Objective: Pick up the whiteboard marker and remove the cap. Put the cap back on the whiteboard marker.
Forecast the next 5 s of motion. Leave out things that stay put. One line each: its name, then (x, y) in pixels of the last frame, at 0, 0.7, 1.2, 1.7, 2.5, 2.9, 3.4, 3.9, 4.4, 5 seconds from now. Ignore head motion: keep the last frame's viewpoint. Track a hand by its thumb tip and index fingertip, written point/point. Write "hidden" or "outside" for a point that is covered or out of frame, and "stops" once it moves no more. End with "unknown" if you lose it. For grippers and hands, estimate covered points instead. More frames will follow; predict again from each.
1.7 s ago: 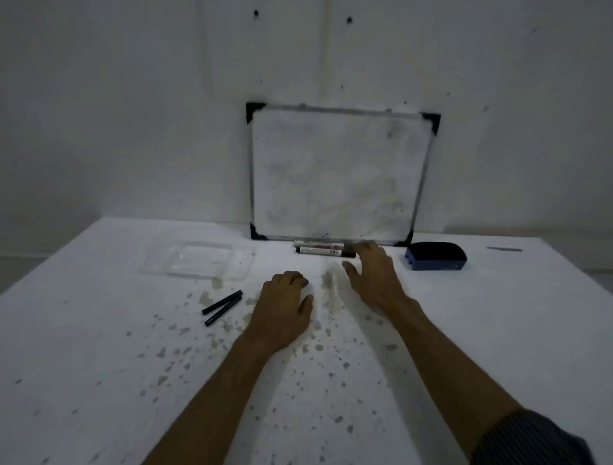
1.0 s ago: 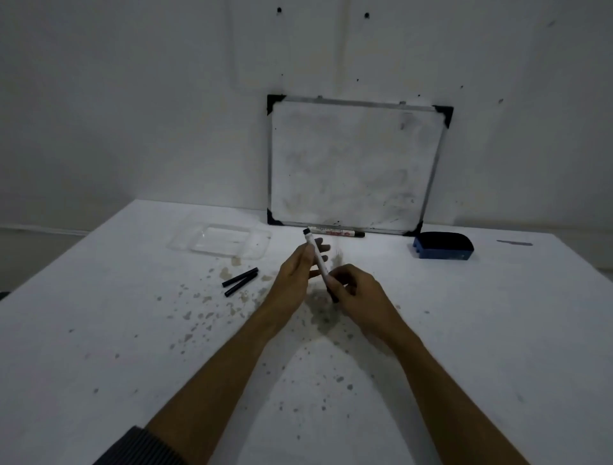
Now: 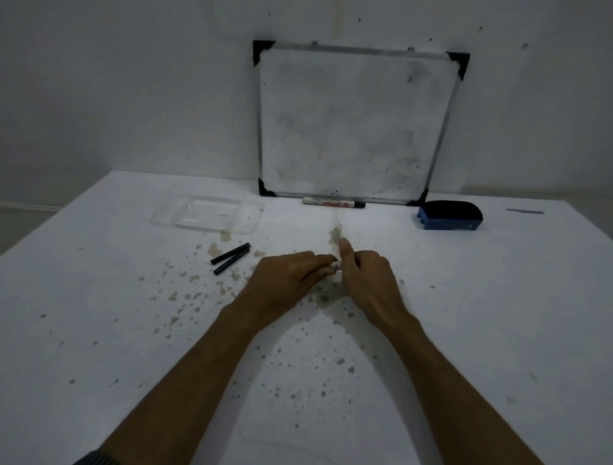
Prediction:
white marker with black cap: (321, 268) (321, 273) (286, 255) (296, 252) (349, 236) (326, 246) (346, 240) (359, 253) (337, 268) (326, 277)
small black end cap: hidden hidden (358, 254) (340, 265) (329, 298) stops
black ink cartridge: hidden hidden hidden hidden hidden (285, 267) (297, 262) (284, 255) (282, 248) (211, 191)
left hand: (329, 267)/(334, 256) (330, 270)/(335, 267) (292, 241)/(304, 256) (285, 231)/(297, 241) (280, 238)/(312, 243) (296, 244)/(326, 245) (305, 246)/(315, 249) (288, 253)/(295, 245) (288, 246)/(291, 240) (211, 194)/(214, 191)
right hand: (344, 240)/(344, 278) (344, 251)/(343, 287) (361, 243)/(364, 256) (334, 266)/(339, 258) (357, 228)/(347, 231) (317, 248)/(316, 246) (345, 236)/(344, 233) (354, 254)/(368, 253) (335, 269)/(339, 261) (263, 238)/(271, 222)

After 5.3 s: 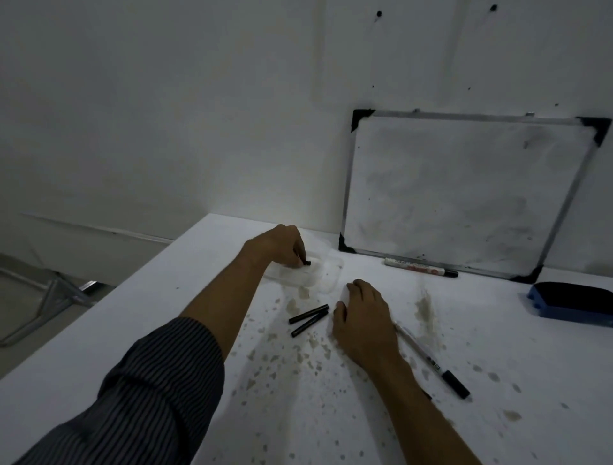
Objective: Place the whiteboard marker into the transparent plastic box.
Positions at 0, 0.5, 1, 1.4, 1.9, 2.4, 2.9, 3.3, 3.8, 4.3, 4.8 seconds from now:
white marker with black cap: (431, 361) (431, 361) (423, 357) (371, 381) (240, 358) (242, 355) (387, 357) (395, 351) (415, 355) (418, 363) (392, 367)
black ink cartridge: (309, 323) (309, 323) (309, 323) (308, 326) (307, 329) (323, 320) (444, 317) (447, 307) (444, 325) (439, 336) hidden
left hand: (299, 263)/(303, 259) (335, 287)/(338, 278) (368, 343)/(368, 333) (341, 302)/(362, 316) (268, 300)/(285, 311) (270, 296)/(288, 303) (408, 302)/(405, 320) (398, 314)/(409, 305) (418, 332)/(422, 315) (421, 342)/(427, 327) (409, 316)/(411, 305)
right hand: (341, 300)/(352, 281) (369, 305)/(367, 293) (405, 338)/(408, 326) (369, 338)/(385, 322) (316, 323)/(312, 310) (319, 318)/(317, 309) (452, 318)/(439, 311) (459, 310)/(447, 308) (461, 313)/(442, 324) (450, 321)/(427, 321) (406, 392)/(407, 375)

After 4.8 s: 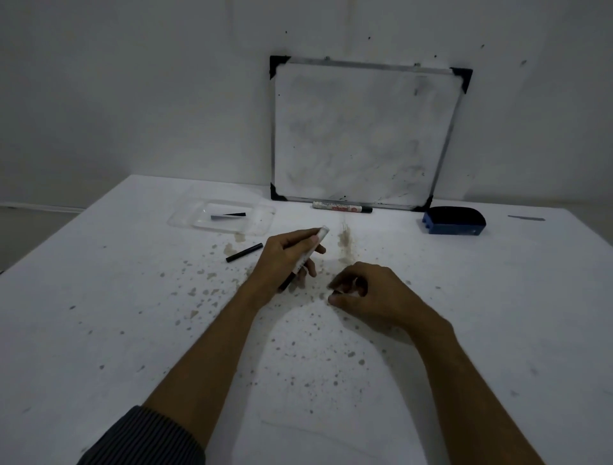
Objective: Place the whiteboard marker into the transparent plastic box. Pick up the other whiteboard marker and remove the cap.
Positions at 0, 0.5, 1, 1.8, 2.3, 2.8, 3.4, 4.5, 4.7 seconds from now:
white marker with black cap: (304, 259) (323, 263) (329, 268) (325, 262) (315, 265) (358, 247) (415, 231) (410, 236) (410, 236)
small black end cap: (337, 294) (356, 247) (354, 256) (347, 252) (308, 225) (343, 220) (407, 214) (401, 216) (401, 216)
left hand: (324, 232)/(328, 228) (335, 254)/(339, 244) (339, 263)/(344, 254) (336, 252)/(340, 252) (308, 235)/(317, 238) (349, 226)/(353, 231) (354, 243)/(351, 229) (322, 242)/(307, 223) (317, 230)/(309, 227)
right hand: (328, 297)/(329, 286) (361, 248)/(356, 234) (359, 248)/(355, 242) (351, 248)/(345, 240) (317, 257)/(329, 246) (354, 249)/(363, 246) (412, 233)/(417, 247) (344, 211)/(352, 205) (342, 218)/(347, 220)

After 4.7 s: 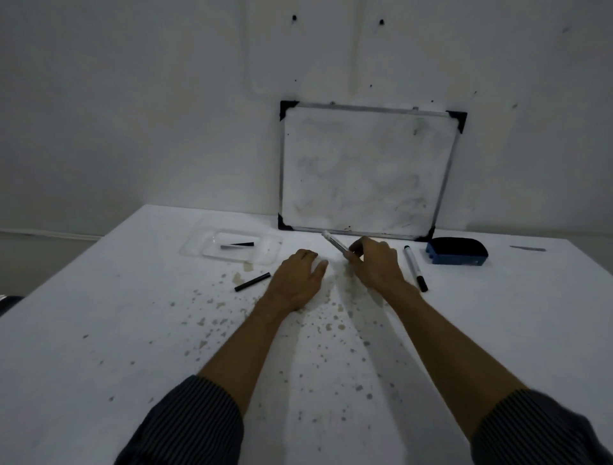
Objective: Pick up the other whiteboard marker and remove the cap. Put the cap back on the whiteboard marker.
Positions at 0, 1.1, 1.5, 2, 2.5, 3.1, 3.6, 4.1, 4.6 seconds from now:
marker with red-printed label: (344, 249) (325, 291) (328, 287) (324, 293) (329, 294) (323, 300) (339, 280) (346, 280) (344, 290)
small white and black end plug: hidden hidden hidden hidden hidden hidden (320, 276) (314, 292) (321, 302)
left hand: (323, 261)/(315, 257) (317, 275)/(316, 298) (322, 282)/(322, 298) (320, 269)/(325, 301) (326, 275)/(321, 308) (312, 275)/(309, 311) (315, 267)/(315, 289) (325, 291)/(318, 289) (315, 273)/(318, 272)
right hand: (347, 249)/(353, 250) (326, 287)/(324, 298) (330, 282)/(329, 307) (329, 282)/(331, 302) (336, 286)/(337, 298) (328, 287)/(323, 303) (347, 276)/(342, 289) (345, 277)/(343, 272) (332, 285)/(341, 266)

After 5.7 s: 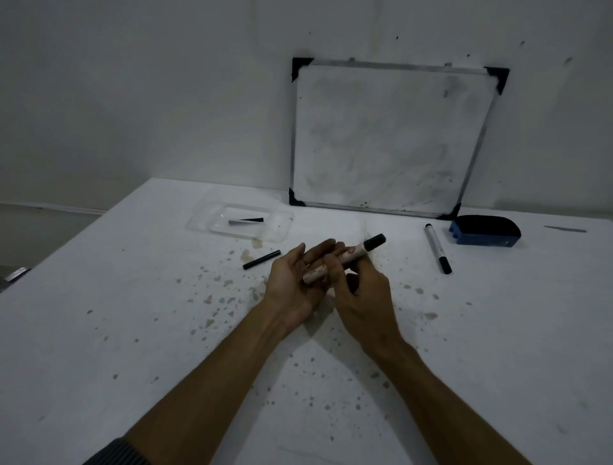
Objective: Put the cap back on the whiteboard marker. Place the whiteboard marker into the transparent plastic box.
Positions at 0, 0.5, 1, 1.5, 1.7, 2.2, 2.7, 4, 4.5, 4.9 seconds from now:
marker with red-printed label: (344, 259) (363, 252) (390, 259) (369, 276) (369, 276) (375, 283) (375, 283) (358, 269) (368, 260) (378, 247)
black ink cartridge: (262, 260) (262, 260) (262, 260) (262, 260) (262, 260) (262, 260) (262, 260) (331, 256) (332, 263) (329, 255)
black ink cartridge: hidden (308, 280) (329, 268) (313, 269) (309, 269) (231, 213) (247, 213) (237, 217) stops
left hand: (310, 246)/(342, 247) (314, 244)/(345, 251) (321, 270)/(340, 265) (319, 273)/(321, 263) (316, 272)/(315, 264) (233, 212)/(238, 210) (241, 212)/(245, 210) (327, 246)/(326, 251) (328, 252)/(328, 254) (322, 248)/(324, 247)
right hand: (334, 257)/(331, 262) (353, 246)/(346, 252) (392, 245)/(374, 259) (362, 276)/(370, 261) (364, 279)/(371, 265) (291, 262)/(291, 237) (284, 248)/(290, 228) (358, 263)/(361, 256) (373, 261)/(371, 263) (376, 245)/(364, 251)

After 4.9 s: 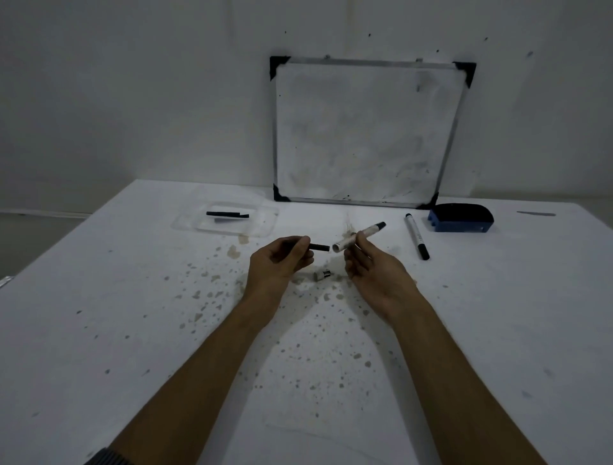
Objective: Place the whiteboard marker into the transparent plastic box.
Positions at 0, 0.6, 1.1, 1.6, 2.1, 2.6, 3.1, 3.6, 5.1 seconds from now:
marker with red-printed label: (359, 237) (355, 244) (338, 245) (297, 246) (295, 284) (301, 294) (302, 295) (298, 295) (430, 235)
small white and black end plug: (323, 275) (323, 275) (323, 275) (328, 274) (336, 252) (331, 250) (329, 255) (325, 259) hidden
left hand: (304, 240)/(306, 239) (314, 250)/(308, 234) (311, 246)/(313, 234) (260, 226)/(273, 225) (307, 239)/(318, 259) (320, 252)/(328, 279) (321, 252)/(329, 271) (317, 254)/(323, 281) (383, 246)/(378, 238)
right hand: (355, 235)/(345, 240) (349, 241)/(338, 246) (334, 245)/(325, 246) (319, 275)/(321, 267) (342, 247)/(336, 240) (338, 246)/(334, 239) (336, 252)/(328, 244) (330, 256)/(320, 252) (442, 241)/(446, 239)

